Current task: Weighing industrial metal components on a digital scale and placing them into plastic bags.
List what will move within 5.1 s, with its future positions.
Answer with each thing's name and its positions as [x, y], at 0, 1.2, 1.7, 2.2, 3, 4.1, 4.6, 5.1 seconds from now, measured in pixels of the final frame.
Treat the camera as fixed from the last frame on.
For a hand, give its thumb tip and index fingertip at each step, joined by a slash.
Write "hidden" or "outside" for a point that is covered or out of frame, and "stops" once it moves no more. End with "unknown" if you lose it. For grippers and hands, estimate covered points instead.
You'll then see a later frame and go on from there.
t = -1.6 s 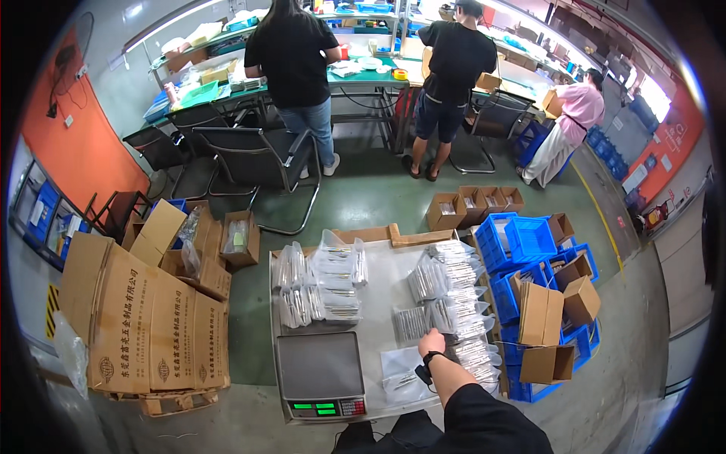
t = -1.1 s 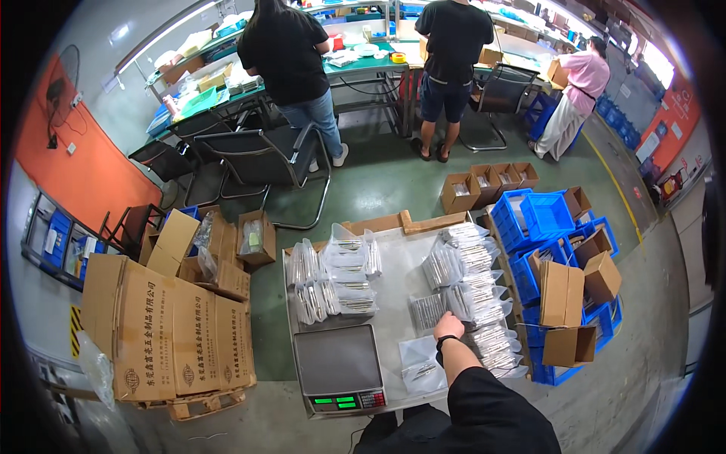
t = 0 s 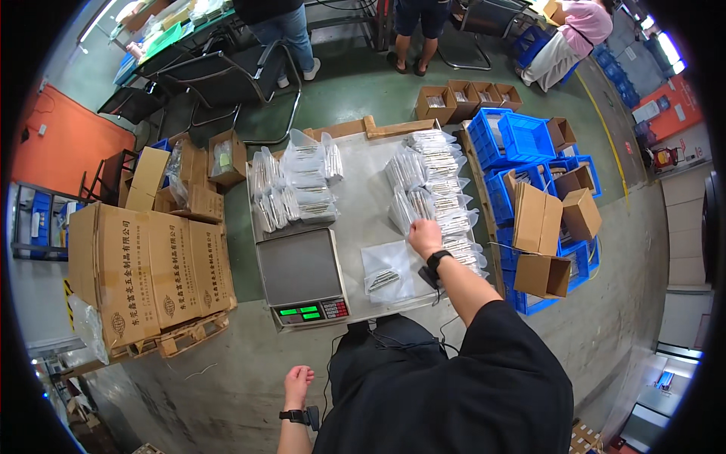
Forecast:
left hand: [305, 367]/[310, 368] [313, 368]/[317, 369] [308, 364]/[311, 365] [335, 362]/[336, 365] [523, 345]/[521, 347] [678, 234]/[675, 232] [683, 251]/[681, 250] [678, 198]/[678, 198]
right hand: [414, 226]/[414, 229] [418, 244]/[422, 235] [449, 274]/[451, 270] [493, 405]/[489, 406] [524, 434]/[524, 437] [685, 304]/[683, 304] [690, 259]/[689, 262] [682, 216]/[681, 217]

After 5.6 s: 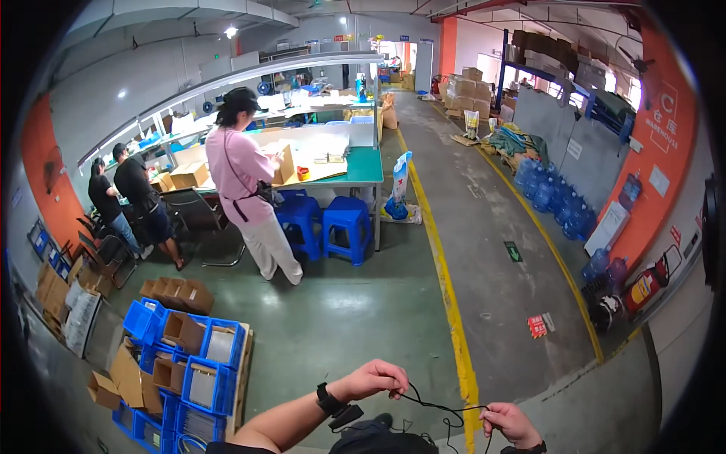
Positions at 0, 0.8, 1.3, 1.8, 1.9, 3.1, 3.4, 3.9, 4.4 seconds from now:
left hand: [399, 385]/[412, 379] [471, 201]/[471, 205] [476, 150]/[478, 148] [470, 131]/[468, 131] [469, 126]/[467, 128] [419, 116]/[418, 117] [413, 113]/[411, 115] [400, 114]/[399, 116] [391, 109]/[392, 111]
right hand: [488, 415]/[482, 420] [522, 205]/[522, 209] [511, 153]/[510, 154] [490, 131]/[489, 132] [487, 128]/[487, 130] [431, 108]/[429, 111] [417, 109]/[417, 111] [387, 86]/[380, 82] [381, 99]/[378, 102]

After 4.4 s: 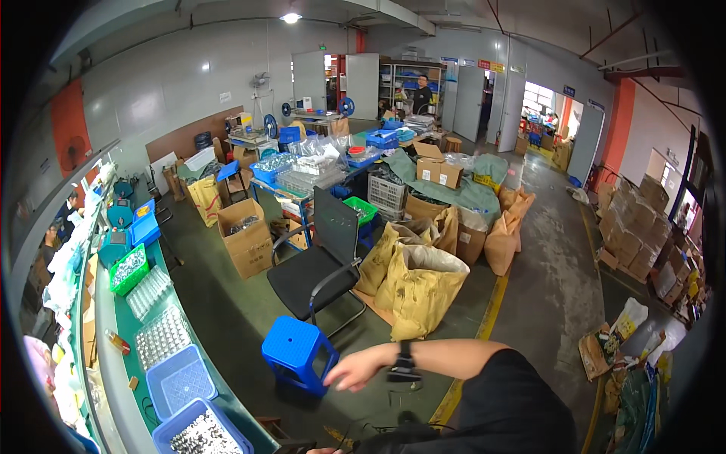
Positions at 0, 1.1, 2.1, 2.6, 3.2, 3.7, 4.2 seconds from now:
left hand: [341, 451]/outside [369, 376]/[366, 378] [385, 341]/[380, 343] [422, 296]/[417, 295] [405, 322]/[405, 324] [575, 322]/[571, 312] [637, 392]/[633, 389]
right hand: [340, 388]/[327, 386] [462, 293]/[460, 297] [394, 229]/[389, 233] [381, 234]/[375, 237] [364, 280]/[359, 283] [404, 290]/[401, 293] [423, 311]/[421, 316]

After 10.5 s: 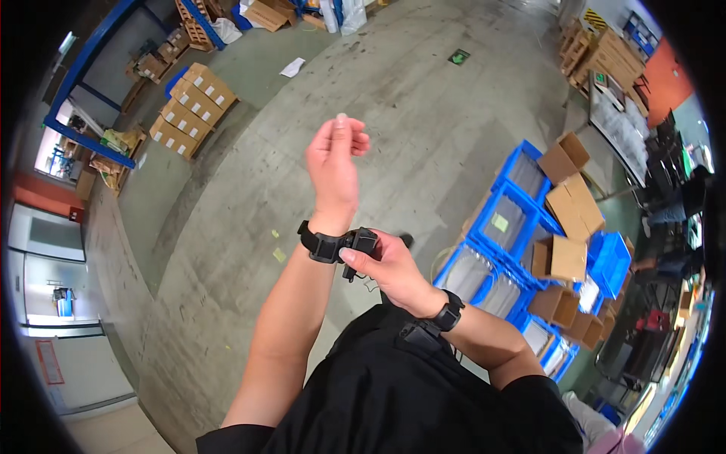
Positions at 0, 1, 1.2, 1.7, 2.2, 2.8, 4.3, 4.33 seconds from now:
clear plastic bag full of metal rods: hidden hidden hidden [623, 122] [623, 122] [623, 124] [622, 80] [622, 81]
left hand: [340, 120]/[361, 131] outside/[539, 3] [553, 9]/[554, 12] [535, 20]/[534, 21] [546, 33]/[545, 33] [570, 35]/[567, 35] [580, 50]/[578, 50] [581, 50]/[578, 50]
right hand: [348, 253]/[347, 248] [513, 7]/[512, 10] [532, 10]/[529, 13] [586, 48]/[582, 51] [611, 100]/[608, 105] [618, 126]/[615, 129] [618, 84]/[617, 86] [619, 84]/[617, 86]

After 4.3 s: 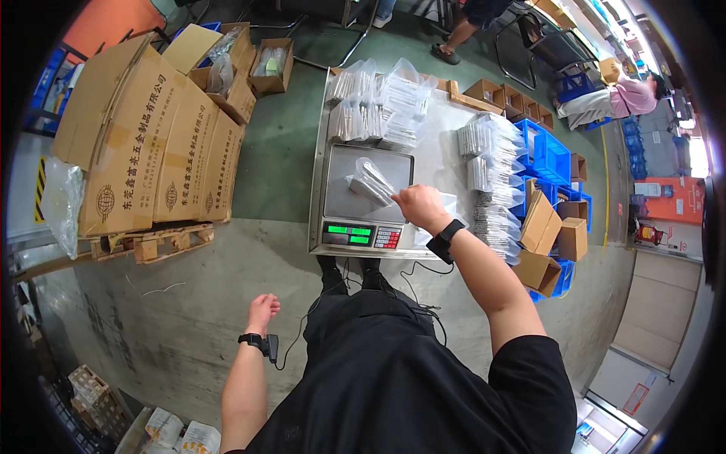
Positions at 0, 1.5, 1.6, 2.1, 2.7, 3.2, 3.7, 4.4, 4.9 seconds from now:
handful of metal rods: hidden hidden hidden hidden hidden hidden hidden [415, 184] [474, 268]
left hand: [271, 294]/[276, 299] [377, 169]/[352, 167] [379, 164]/[351, 166] [330, 199]/[316, 221] [293, 258]/[300, 279] [290, 268]/[292, 284] [298, 265]/[297, 279] [308, 265]/[305, 279] [369, 260]/[362, 272]
right hand: [394, 198]/[408, 205] [399, 187]/[417, 202] [405, 186]/[421, 199] [400, 177]/[402, 176] [380, 181]/[387, 177] [384, 186]/[387, 181] [385, 184]/[390, 179] [408, 187]/[410, 192] [469, 262]/[466, 266]

